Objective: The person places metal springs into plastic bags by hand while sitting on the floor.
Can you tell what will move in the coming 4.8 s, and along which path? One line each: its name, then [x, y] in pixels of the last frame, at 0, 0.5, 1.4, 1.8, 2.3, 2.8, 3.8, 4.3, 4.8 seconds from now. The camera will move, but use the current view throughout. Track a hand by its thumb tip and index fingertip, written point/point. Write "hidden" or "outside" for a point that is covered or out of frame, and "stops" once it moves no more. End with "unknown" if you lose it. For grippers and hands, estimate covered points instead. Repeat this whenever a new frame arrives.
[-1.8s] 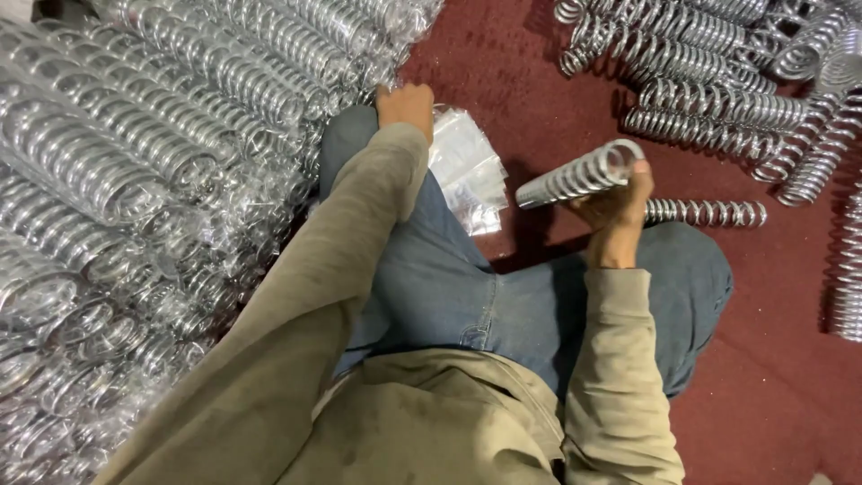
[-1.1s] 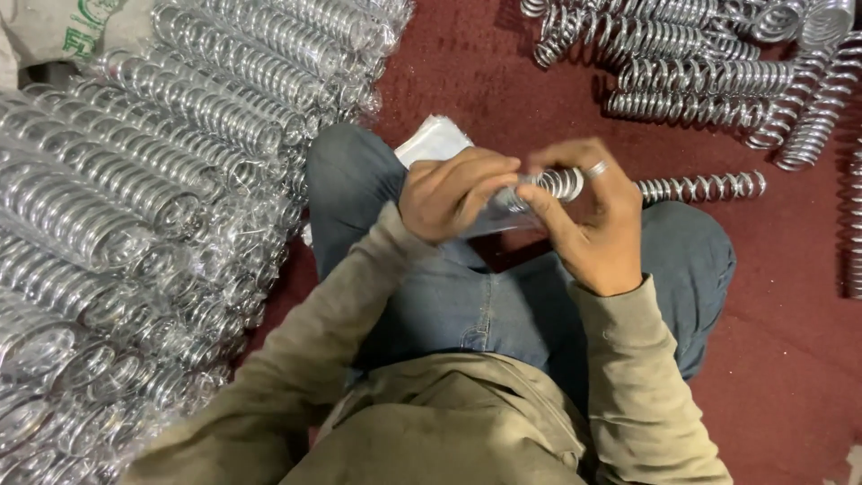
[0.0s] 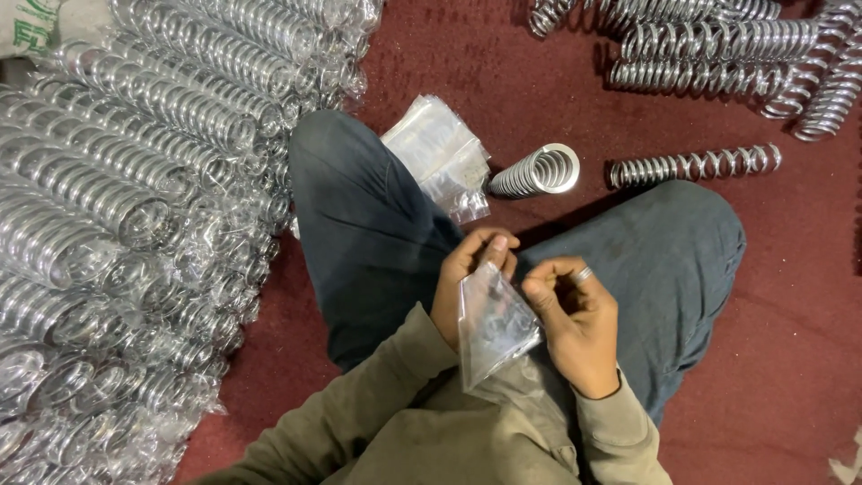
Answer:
chrome coil spring: [536, 172] [536, 172] [536, 172] [536, 172] [536, 172] [550, 166] [539, 169] [516, 240] [536, 277]
clear plastic bag: [498, 330] [526, 318] [517, 325] [520, 295] [540, 270] [566, 190] [543, 162] [518, 240] [539, 278]
left hand: [505, 240]/[518, 243] [526, 285]/[529, 264] [514, 260]/[526, 255] [515, 215]/[523, 248] [531, 185]/[536, 195] [539, 129]/[547, 142] [529, 200]/[515, 160] [524, 257]/[513, 210] [574, 301]/[591, 256]
right hand: [528, 277]/[533, 275] [569, 253]/[582, 251] [566, 245]/[564, 251] [570, 237]/[560, 244] [579, 193]/[576, 196] [579, 141]/[562, 150] [528, 209]/[531, 188] [525, 213]/[519, 209] [571, 275]/[573, 229]

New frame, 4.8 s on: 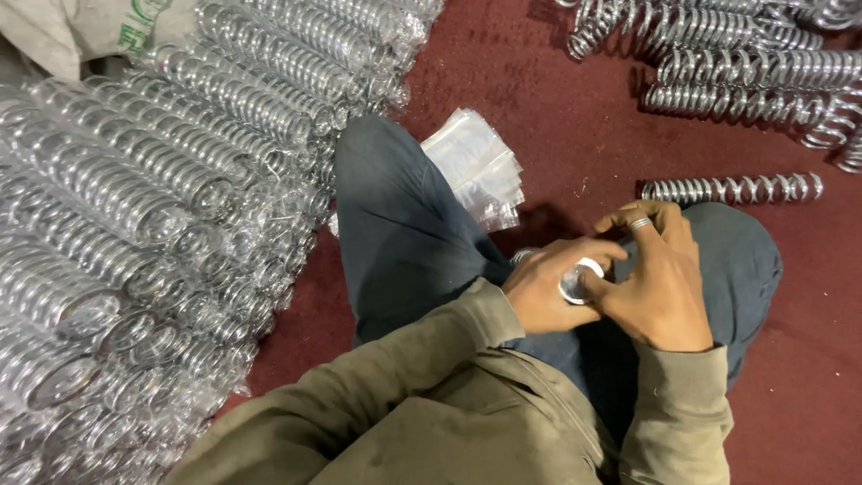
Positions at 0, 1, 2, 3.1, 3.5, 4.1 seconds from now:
chrome coil spring: [563, 275] [266, 67] hidden hidden hidden hidden
clear plastic bag: [566, 276] [266, 67] hidden hidden hidden hidden
chrome coil spring: [730, 190] [746, 188] [577, 193] [583, 203] [587, 202] [599, 190]
clear plastic bag: hidden hidden hidden hidden [464, 144] [527, 89]
left hand: [599, 302]/[619, 257] [364, 107]/[350, 83] [453, 115]/[445, 104] [441, 129]/[435, 124] [428, 119]/[430, 113] [484, 74]/[505, 41]
right hand: [597, 275]/[602, 230] [641, 182]/[675, 176] [587, 184]/[618, 190] [582, 194]/[610, 189] [582, 194]/[613, 188] [628, 182]/[684, 123]

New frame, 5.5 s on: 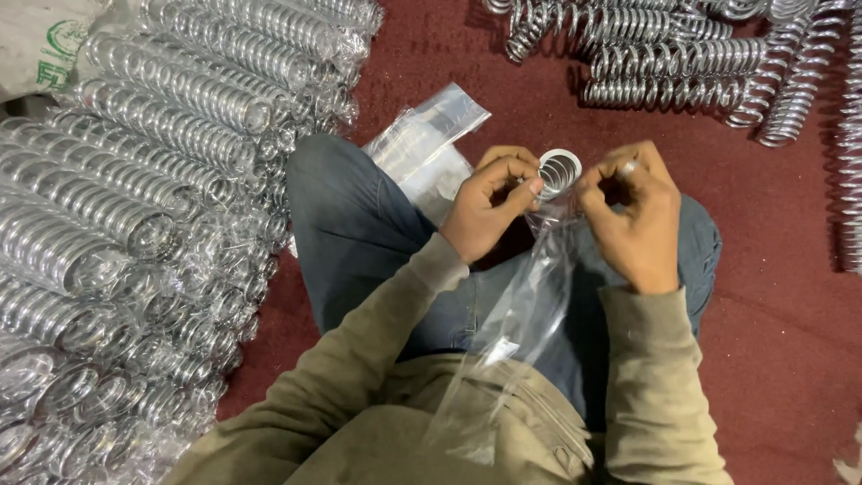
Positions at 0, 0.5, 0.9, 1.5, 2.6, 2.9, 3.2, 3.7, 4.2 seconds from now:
chrome coil spring: [550, 176] [545, 177] [539, 184] [547, 195] [536, 273] [452, 177] [220, 59] hidden hidden
clear plastic bag: [519, 323] [498, 237] [527, 180] [567, 176] [539, 274] [452, 177] [220, 59] hidden hidden
chrome coil spring: [679, 58] [679, 58] [679, 58] [679, 58] [679, 58] [679, 58] [679, 58] [677, 57] [602, 116]
clear plastic bag: [428, 129] [428, 129] [428, 129] [428, 129] [428, 129] [428, 129] [428, 129] [428, 129] [426, 94]
left hand: [539, 182]/[539, 187] [538, 141]/[539, 155] [508, 184]/[499, 182] [519, 231]/[516, 185] [588, 306]/[591, 265] [500, 194]/[491, 168] [314, 82]/[263, 45] [413, 144]/[402, 117] [398, 104]/[407, 102]
right hand: [585, 180]/[587, 181] [582, 155]/[571, 158] [559, 181]/[553, 185] [544, 223]/[542, 207] [574, 276]/[568, 237] [564, 281]/[588, 257] [558, 280]/[563, 266] [587, 99]/[640, 73] [597, 109]/[622, 121]

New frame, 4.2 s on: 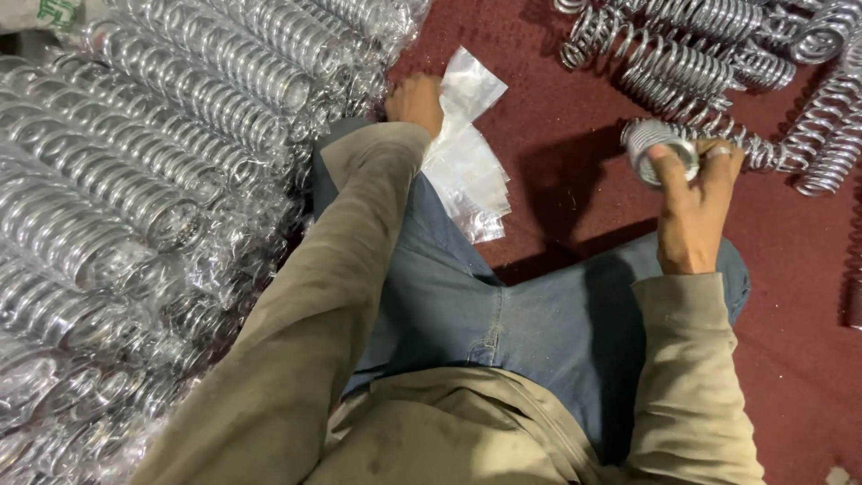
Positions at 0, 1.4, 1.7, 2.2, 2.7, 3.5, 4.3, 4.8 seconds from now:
chrome coil spring: [663, 152] [569, 211] [569, 211] [569, 211] [569, 211] [579, 207] stops
clear plastic bag: hidden [492, 293] [534, 402] [503, 398] [580, 332] [620, 112] [598, 111] [615, 109]
clear plastic bag: [465, 92] [507, 166] stops
left hand: [429, 95]/[438, 94] [470, 261]/[491, 256] [520, 297]/[546, 316] [524, 278]/[526, 309] [580, 170]/[578, 180] [549, 180]/[553, 195] [530, 191]/[534, 203] [528, 213]/[530, 222]
right hand: [664, 146]/[686, 162] [575, 297]/[586, 290] [633, 283]/[606, 289] [571, 296]/[559, 309] [616, 185]/[608, 190] [590, 222]/[607, 201] [591, 230]/[599, 216] [591, 197]/[607, 191]

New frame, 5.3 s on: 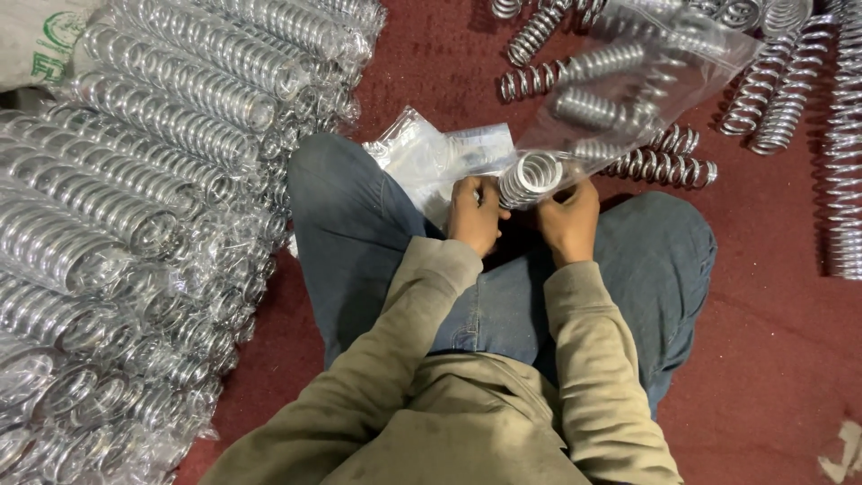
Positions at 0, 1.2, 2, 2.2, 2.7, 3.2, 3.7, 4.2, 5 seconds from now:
chrome coil spring: [529, 179] [548, 150] [542, 251] [528, 258] [548, 250] [482, 153] [244, 30] hidden hidden
clear plastic bag: [626, 94] [555, 142] [551, 250] [534, 259] [547, 251] [480, 153] [243, 30] hidden hidden
chrome coil spring: [644, 166] [644, 166] [644, 166] [644, 166] [644, 166] [644, 166] [644, 166] [643, 138] [557, 182]
left hand: [488, 183]/[494, 188] [512, 217]/[496, 179] [552, 277]/[555, 224] [547, 280]/[558, 227] [600, 273]/[608, 279] [539, 179]/[517, 146] [322, 51]/[301, 25] [454, 133]/[444, 126] [433, 137]/[435, 139]
right hand: [539, 178]/[544, 171] [491, 236]/[522, 208] [564, 248]/[587, 235] [556, 250]/[559, 251] [591, 259]/[602, 229] [651, 252]/[676, 242] [735, 190]/[752, 192] [676, 142]/[700, 148] [550, 192]/[576, 187]

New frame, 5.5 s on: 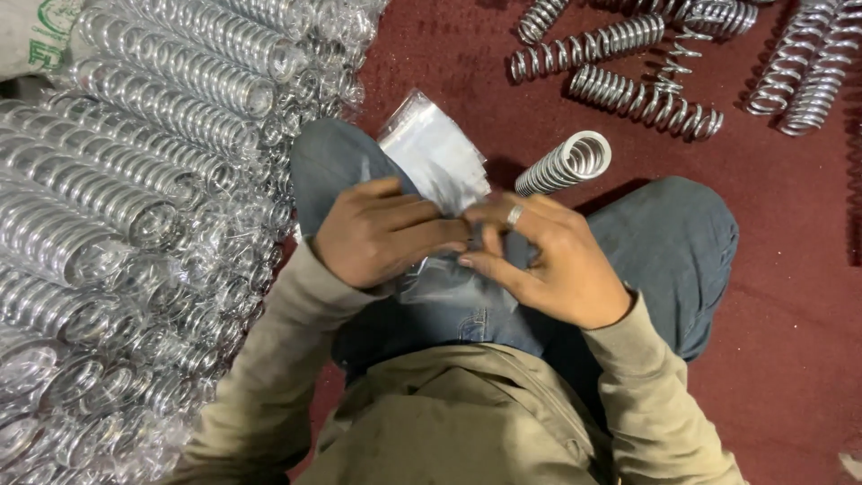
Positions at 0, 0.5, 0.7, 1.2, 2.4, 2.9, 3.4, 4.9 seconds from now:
chrome coil spring: [563, 164] [563, 164] [563, 164] [563, 164] [567, 163] [560, 168] [543, 138] [98, 66]
clear plastic bag: [451, 269] [491, 320] [486, 328] [493, 332] [642, 100] [563, 176] [551, 128] [59, 73]
left hand: [461, 244]/[458, 228] [399, 264]/[442, 307] [522, 263]/[542, 266] [557, 296]/[562, 276] [545, 145]/[545, 152] [508, 185]/[512, 169] [542, 197]/[519, 159] [246, 169]/[212, 103]
right hand: [461, 256]/[465, 219] [583, 249]/[571, 258] [582, 255]/[568, 260] [587, 263]/[582, 258] [580, 148]/[569, 155] [573, 173]/[574, 167] [528, 220]/[544, 187] [613, 242]/[628, 222]

